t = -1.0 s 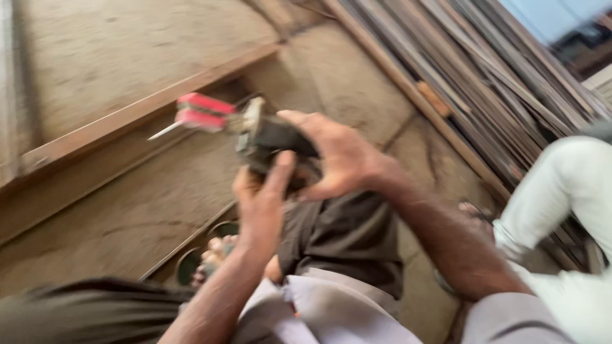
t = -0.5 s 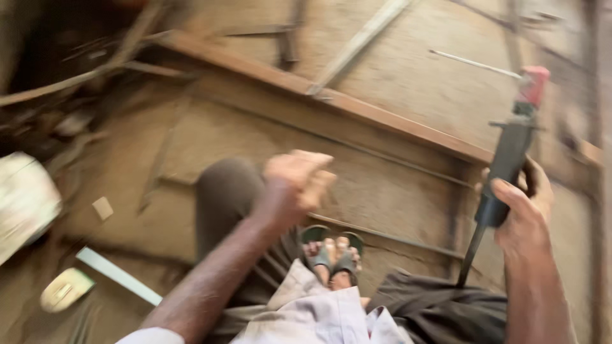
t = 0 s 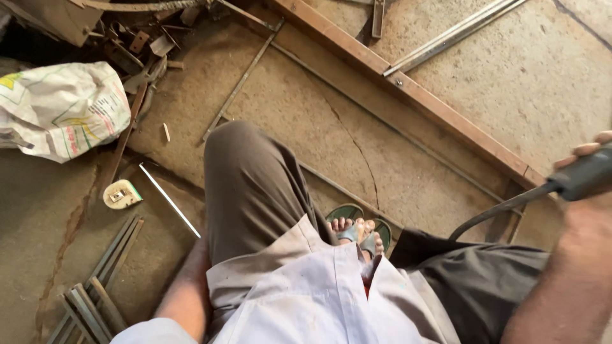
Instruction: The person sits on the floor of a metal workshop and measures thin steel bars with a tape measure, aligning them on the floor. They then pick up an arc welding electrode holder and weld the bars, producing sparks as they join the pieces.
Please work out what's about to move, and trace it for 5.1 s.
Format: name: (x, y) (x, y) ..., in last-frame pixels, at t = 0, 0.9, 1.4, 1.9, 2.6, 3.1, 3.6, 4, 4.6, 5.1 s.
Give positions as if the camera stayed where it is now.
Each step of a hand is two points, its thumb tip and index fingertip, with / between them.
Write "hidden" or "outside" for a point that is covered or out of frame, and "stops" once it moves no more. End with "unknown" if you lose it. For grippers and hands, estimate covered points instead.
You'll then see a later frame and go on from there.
black welding electrode holder with red jaws: (588, 172) (545, 161) (443, 113) (374, 60) (318, 10) (301, 18) (301, 10) (310, 18) (318, 60) (316, 62)
left hand: (217, 186)/(242, 189) (234, 180)/(240, 187) (251, 92)/(241, 91) (259, 75)/(249, 64) (255, 70)/(256, 63) (256, 67)/(255, 57) (255, 64)/(254, 55) (257, 68)/(256, 61) stops
right hand: outside/(601, 152) (586, 201)/(521, 170) (458, 136)/(435, 123) (399, 58)/(371, 72) (300, 43)/(334, 10) (277, 55)/(316, 12) (273, 47)/(310, 5) (288, 36)/(322, 8) (324, 103)/(333, 44) (322, 104)/(331, 47)

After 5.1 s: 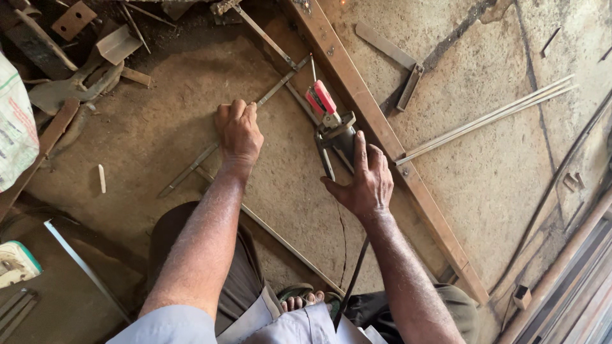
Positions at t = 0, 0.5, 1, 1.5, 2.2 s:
black welding electrode holder with red jaws: (336, 134) (334, 131) (350, 132) (343, 132) (484, 211)
right hand: (325, 182)/(361, 131) (321, 177)/(359, 127) (318, 164)/(373, 113) (319, 175)/(369, 125) (516, 199)/(481, 201)

